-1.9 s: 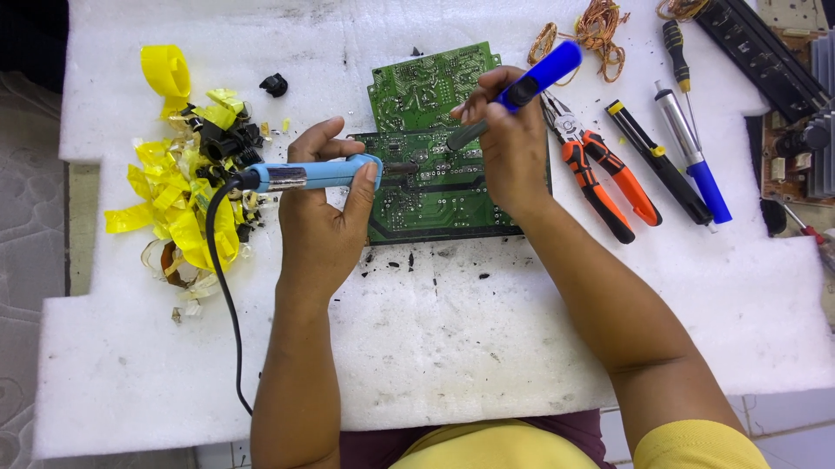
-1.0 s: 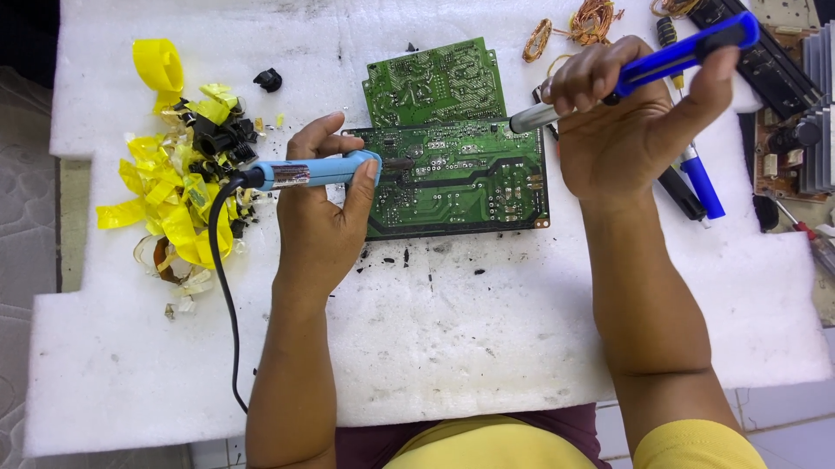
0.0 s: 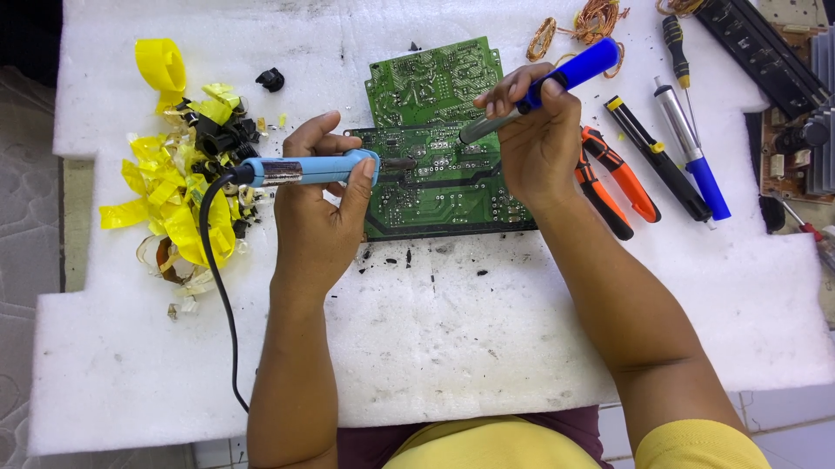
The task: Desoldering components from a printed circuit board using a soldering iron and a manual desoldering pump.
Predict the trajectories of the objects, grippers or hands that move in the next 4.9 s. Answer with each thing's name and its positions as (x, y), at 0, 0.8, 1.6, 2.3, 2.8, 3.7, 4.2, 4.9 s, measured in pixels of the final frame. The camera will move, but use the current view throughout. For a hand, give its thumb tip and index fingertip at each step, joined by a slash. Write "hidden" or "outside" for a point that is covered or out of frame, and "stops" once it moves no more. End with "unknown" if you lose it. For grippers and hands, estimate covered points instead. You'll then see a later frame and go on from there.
blue and silver desoldering pump: (536, 94) (521, 92) (616, 83) (578, 74) (565, 85) (540, 108) (520, 108) (546, 91)
right hand: (545, 85)/(519, 99) (495, 97)/(492, 76) (732, 90)/(593, 101) (524, 82)/(552, 75) (621, 62)/(621, 46) (610, 87)/(523, 120) (540, 97)/(496, 114) (544, 78)/(530, 72)

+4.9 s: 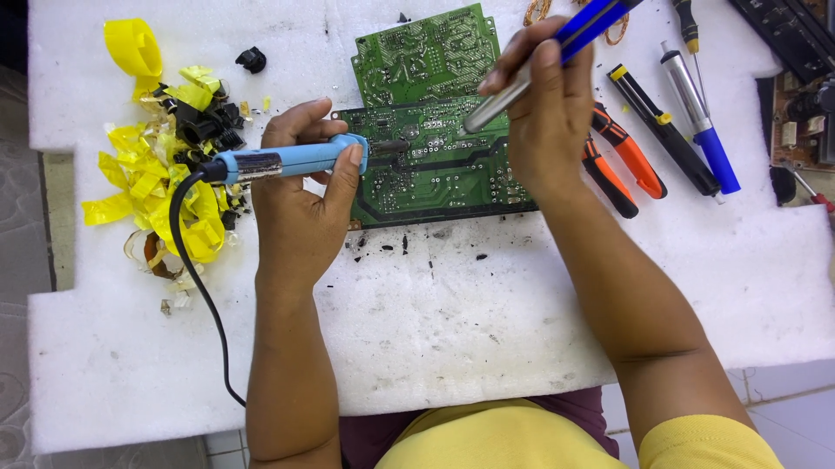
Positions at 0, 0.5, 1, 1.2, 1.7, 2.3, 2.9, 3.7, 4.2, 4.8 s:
light blue soldering iron: (301, 159) (283, 153) (275, 155) (261, 150) (239, 153) (249, 154) (259, 159) (247, 159) (256, 161) (256, 163)
blue and silver desoldering pump: (545, 60) (591, 35) (620, 57) (576, 56) (505, 84) (485, 90) (496, 84) (539, 69) (484, 92) (469, 99)
left hand: (355, 150)/(329, 106) (336, 142)/(298, 102) (283, 135)/(274, 106) (265, 130)/(237, 97) (228, 132)/(237, 116) (248, 133)/(248, 117) (266, 140)/(254, 113) (255, 139)/(242, 112) (268, 145)/(251, 112) (272, 147)/(254, 114)
right hand: (543, 46)/(528, 39) (643, 8)/outside (728, 29)/(606, 63) (596, 24)/(560, 35) (524, 70)/(484, 72) (504, 80)/(463, 81) (483, 81)/(471, 60) (546, 46)/(526, 56) (496, 80)/(465, 86) (438, 115)/(433, 90)

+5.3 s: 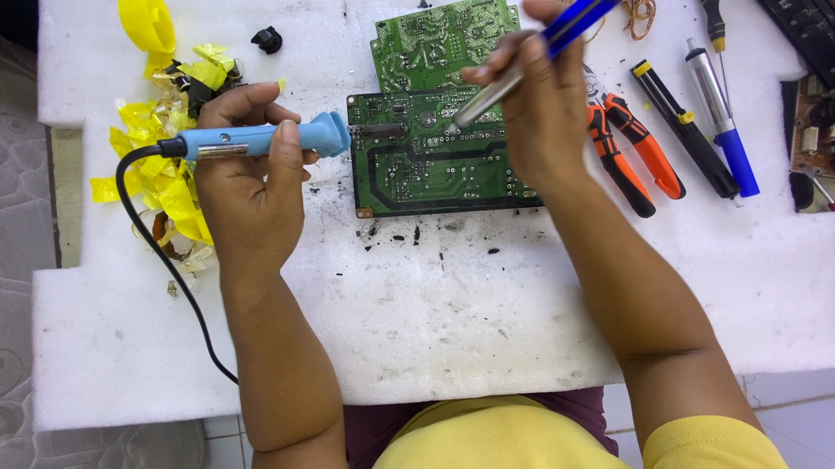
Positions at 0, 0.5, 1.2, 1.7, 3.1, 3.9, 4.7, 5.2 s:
light blue soldering iron: (273, 139) (288, 142) (310, 140) (311, 139) (294, 132) stops
blue and silver desoldering pump: (532, 56) (653, 39) (572, 64) (546, 72) (646, 39) (574, 59) (574, 57) (560, 58)
left hand: (288, 123)/(275, 91) (288, 124)/(286, 97) (317, 123)/(317, 100) (319, 122)/(318, 100) (303, 117)/(289, 91) (305, 119)/(294, 93) (304, 122)/(294, 93) (326, 127)/(295, 91)
right hand: (526, 42)/(527, 15) (807, 16)/(671, 35) (586, 42)/(559, 64) (539, 72)/(521, 77) (779, 20)/(640, 49) (579, 42)/(556, 64) (579, 44)/(554, 66) (553, 65)/(531, 71)

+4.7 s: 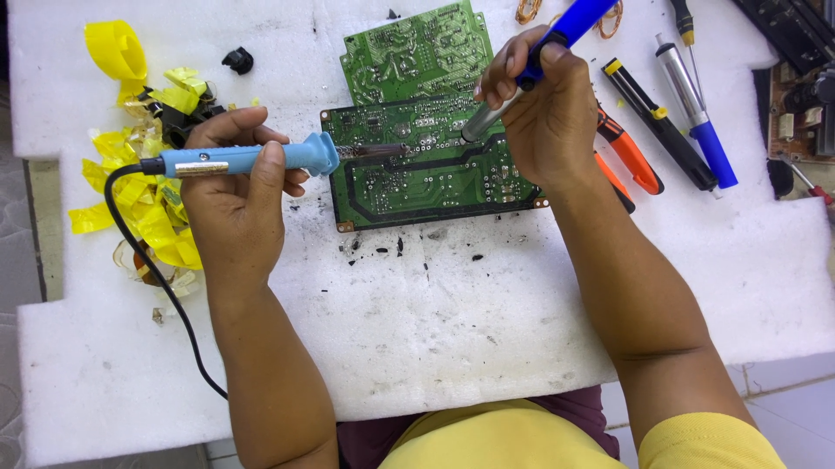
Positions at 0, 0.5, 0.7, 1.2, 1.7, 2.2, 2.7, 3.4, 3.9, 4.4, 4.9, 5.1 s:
blue and silver desoldering pump: (536, 65) (522, 67) (517, 53) (597, 37) (575, 48) (560, 54) (545, 55) (556, 38) (594, 36) (595, 44) (563, 45) (548, 53)
left hand: (273, 145)/(260, 116) (295, 148)/(262, 115) (289, 145)/(262, 114) (287, 147)/(258, 117) (291, 147)/(262, 117) stops
right hand: (540, 52)/(518, 75) (516, 74)/(496, 81) (495, 72)/(475, 57) (718, 16)/(590, 35) (589, 22)/(571, 42) (574, 33)/(545, 51) (548, 48)/(524, 52) (574, 12)/(560, 0) (737, 46)/(569, 45) (618, 19)/(582, 43) (593, 23)/(548, 42) (571, 35)/(528, 52)

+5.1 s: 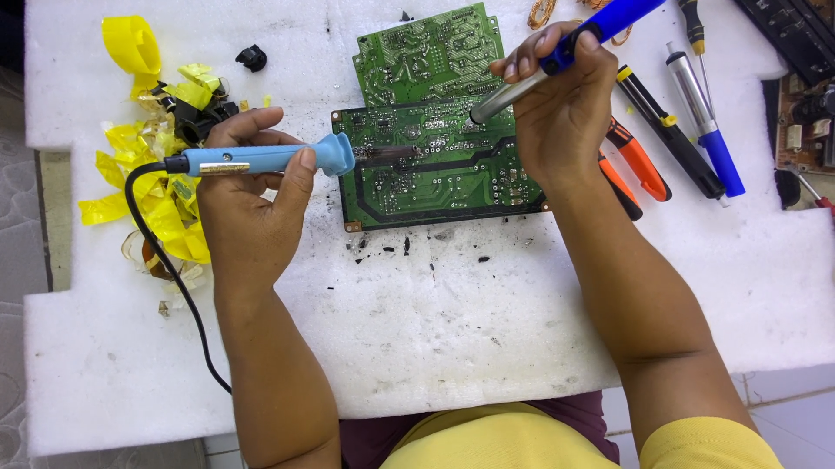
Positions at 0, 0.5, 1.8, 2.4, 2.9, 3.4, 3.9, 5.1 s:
blue and silver desoldering pump: (561, 57) (552, 60) (598, 54) (571, 58) (552, 51) (541, 54) (615, 54) (556, 61)
right hand: (585, 40)/(541, 56) (573, 46)/(531, 60) (662, 18)/(594, 52) (584, 39)/(558, 55) (546, 47)/(532, 26) (531, 48)/(526, 31) (723, 20)/(604, 60) (575, 39)/(541, 53)

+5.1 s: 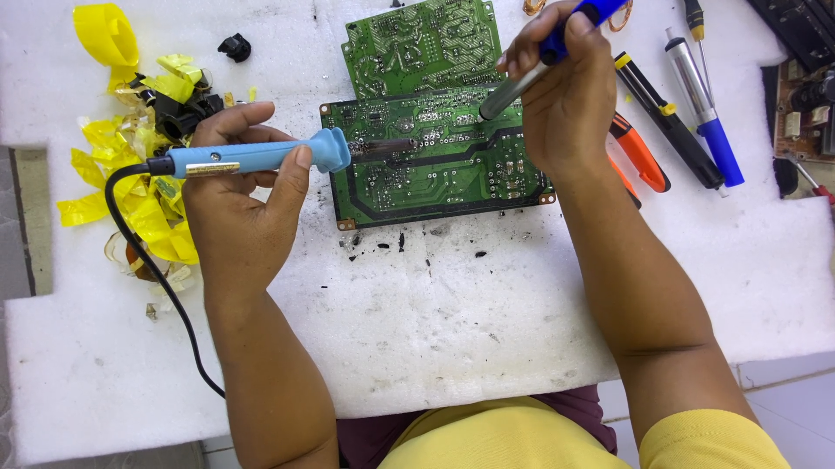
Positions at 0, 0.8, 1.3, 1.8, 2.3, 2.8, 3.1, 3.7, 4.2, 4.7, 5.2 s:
light blue soldering iron: (273, 155) (275, 158) (268, 159) (268, 159) (268, 159) (270, 158) (259, 157) stops
blue and silver desoldering pump: (555, 47) (582, 30) (587, 58) (543, 64) (530, 67) (512, 61) (549, 39) (596, 54) (545, 65) (532, 69) (505, 68)
left hand: (302, 148)/(268, 111) (308, 150)/(268, 110) (302, 152)/(254, 106) (303, 152)/(256, 106) (302, 152)/(257, 107) (305, 150)/(258, 106) (292, 149)/(246, 105) stops
right hand: (574, 23)/(539, 39) outside/(574, 18) (697, 29)/(577, 75) (556, 38)/(526, 65) (538, 43)/(511, 67) (502, 59)/(486, 45) (574, 22)/outside (724, 37)/(585, 67) (560, 43)/(529, 71) (542, 52)/(515, 76) (502, 87)/(468, 81)

